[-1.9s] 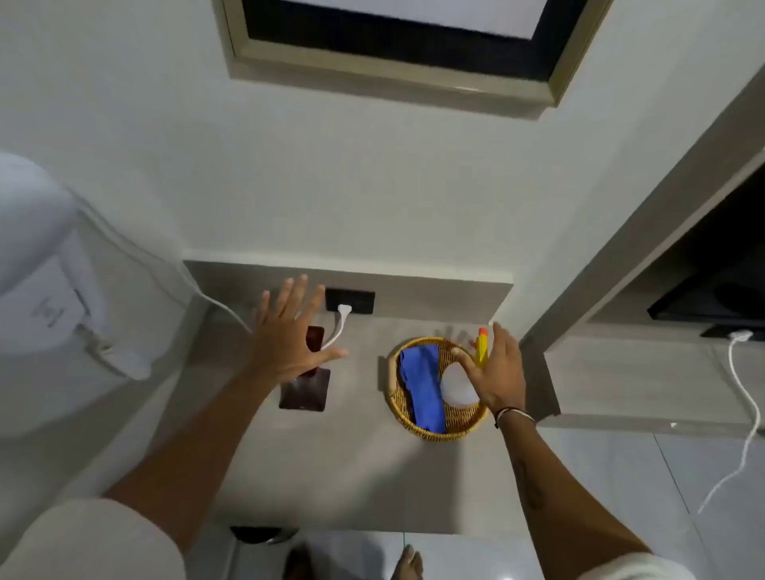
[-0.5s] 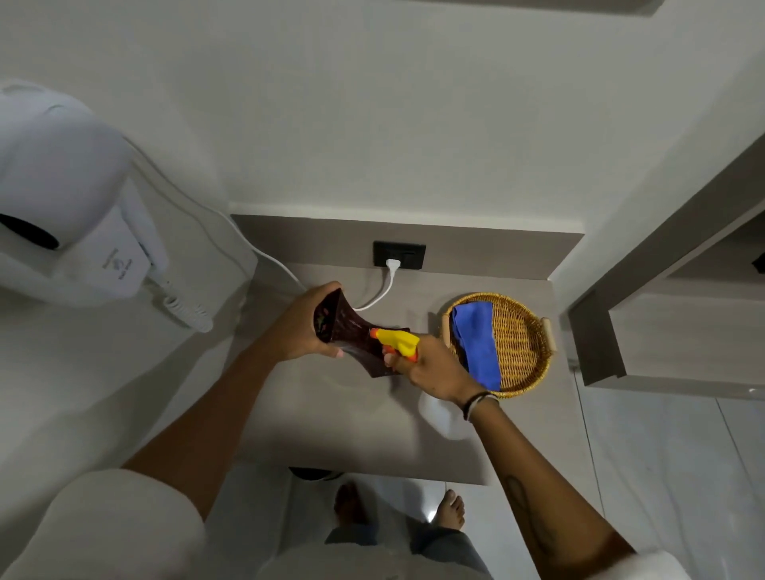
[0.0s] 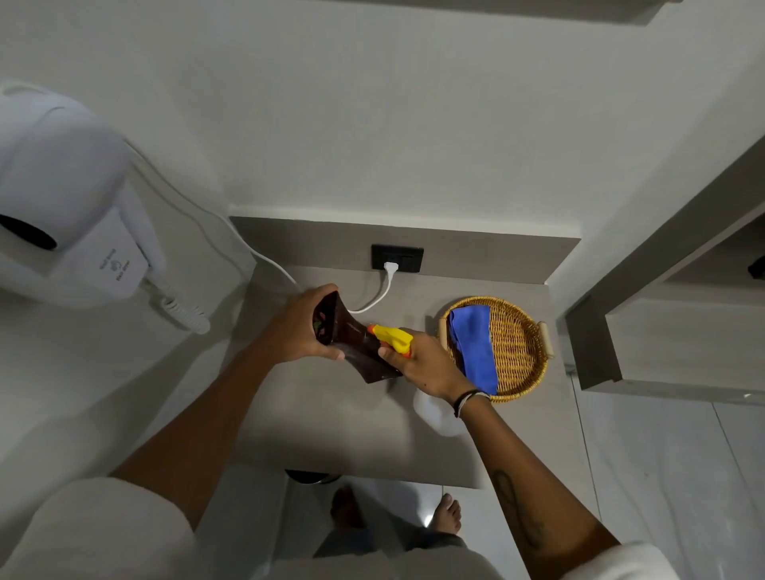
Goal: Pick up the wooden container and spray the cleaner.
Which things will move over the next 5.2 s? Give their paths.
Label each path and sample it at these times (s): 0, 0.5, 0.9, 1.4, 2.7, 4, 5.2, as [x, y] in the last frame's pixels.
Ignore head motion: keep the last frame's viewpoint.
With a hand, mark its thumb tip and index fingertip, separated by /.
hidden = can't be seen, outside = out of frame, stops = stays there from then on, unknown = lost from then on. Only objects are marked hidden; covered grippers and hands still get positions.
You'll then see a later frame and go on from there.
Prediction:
dark red wooden container: [353, 337] [342, 350] [349, 349] [351, 342] [379, 337] [365, 348] [371, 356]
white spray bottle with yellow trigger: [430, 403] [444, 400] [449, 407] [442, 402] [466, 408] [442, 411] [464, 421]
left hand: [346, 358]/[338, 295] [376, 320]/[328, 298] [351, 378]/[350, 300] [331, 364]/[328, 298] [401, 357]/[366, 281] [343, 366]/[348, 300] [355, 366]/[384, 316]
right hand: [380, 346]/[373, 322] [400, 336]/[394, 311] [406, 348]/[400, 321] [392, 348]/[383, 326] [436, 347]/[433, 321] [396, 351]/[388, 329] [427, 359]/[422, 339]

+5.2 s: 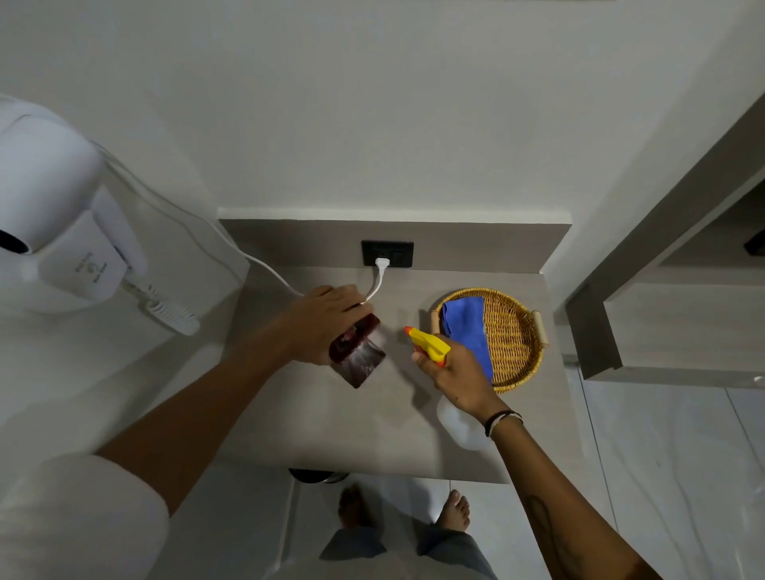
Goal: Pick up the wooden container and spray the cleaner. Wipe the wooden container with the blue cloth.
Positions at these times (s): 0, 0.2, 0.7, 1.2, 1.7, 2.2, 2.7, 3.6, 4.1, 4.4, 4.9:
dark red wooden container: [356, 349] [344, 344] [340, 347] [345, 349] [350, 351] [355, 346] [357, 341] [357, 335] [336, 339] [328, 348] [325, 360]
white spray bottle with yellow trigger: [455, 413] [448, 412] [430, 408] [447, 414] [503, 356] [506, 332] [516, 332] stops
blue cloth: [469, 332] [469, 332] [469, 332] [469, 332] [469, 332] [469, 332] [469, 332] [460, 311] [442, 323] [390, 350] [332, 345]
left hand: [343, 361]/[370, 310] [328, 362]/[335, 301] [318, 365]/[321, 298] [327, 367]/[334, 301] [327, 370]/[344, 308] [327, 368]/[368, 296] [355, 360]/[360, 295] [371, 356]/[355, 291] [321, 358]/[317, 295] [305, 377]/[298, 315] [317, 391]/[311, 328]
right hand: [415, 351]/[410, 331] [403, 352]/[395, 326] [372, 351]/[367, 331] [387, 363]/[384, 346] [491, 300]/[494, 284] [511, 302]/[525, 287] [488, 359]/[497, 359] [450, 344]/[454, 307] [456, 355]/[467, 315] [410, 379]/[414, 339] [359, 395]/[347, 352]

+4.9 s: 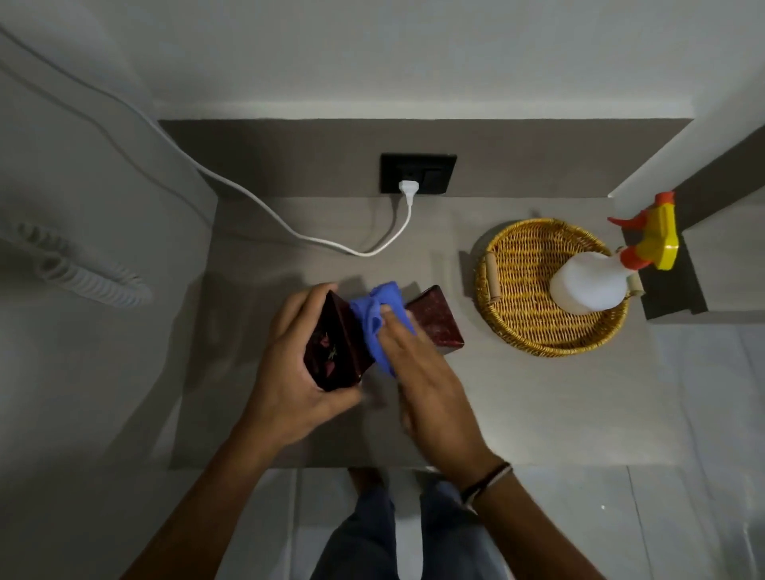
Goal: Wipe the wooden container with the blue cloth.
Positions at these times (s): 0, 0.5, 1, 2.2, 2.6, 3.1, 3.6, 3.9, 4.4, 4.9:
dark red wooden container: [361, 337] [376, 336] [391, 339] [373, 325] [376, 326] [393, 328] [395, 326] [378, 308] [382, 307] [373, 314]
blue cloth: [379, 318] [412, 324] [464, 325] [399, 314] [403, 313] [444, 313] [469, 323] [451, 373] [454, 343] [413, 307]
left hand: [356, 385]/[332, 289] [362, 384]/[338, 287] [374, 387]/[348, 282] [357, 363]/[339, 284] [373, 362]/[348, 274] [367, 365]/[343, 279] [373, 364]/[348, 276] [373, 317]/[318, 243] [355, 353]/[351, 239] [348, 359]/[346, 274]
right hand: [407, 378]/[389, 322] [432, 381]/[423, 327] [478, 375]/[477, 322] [429, 381]/[405, 313] [420, 384]/[407, 317] [450, 379]/[448, 316] [470, 371]/[479, 317] [462, 362]/[457, 319] [461, 325]/[446, 303] [424, 372]/[416, 309]

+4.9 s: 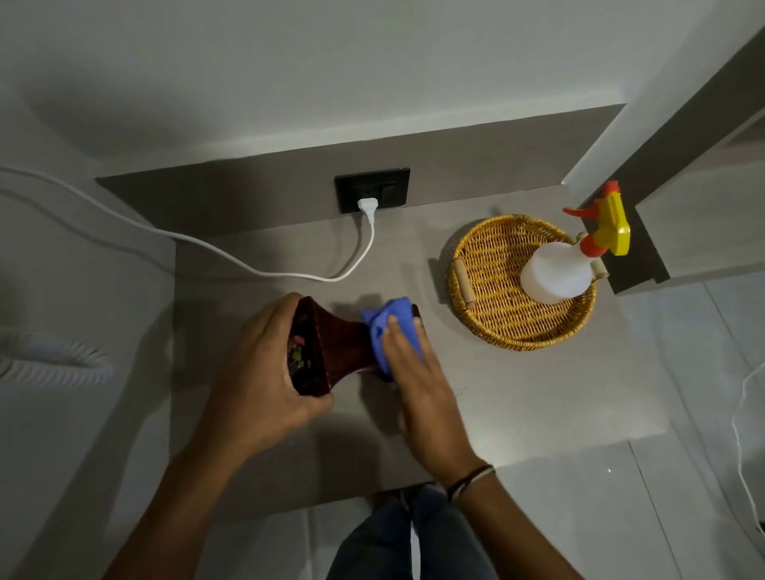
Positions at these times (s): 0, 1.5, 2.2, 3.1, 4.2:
dark red wooden container: [349, 346] [354, 350] [350, 351] [341, 355] [394, 318]
blue cloth: [388, 329] [453, 384] [407, 324] [385, 328] [483, 246]
left hand: [330, 395]/[315, 310] [333, 365]/[311, 321] [331, 401]/[307, 321] [331, 397]/[303, 332] [421, 382]/[368, 279]
right hand: [410, 390]/[392, 330] [470, 368]/[454, 325] [428, 367]/[426, 307] [403, 390]/[384, 332] [481, 288]/[482, 241]

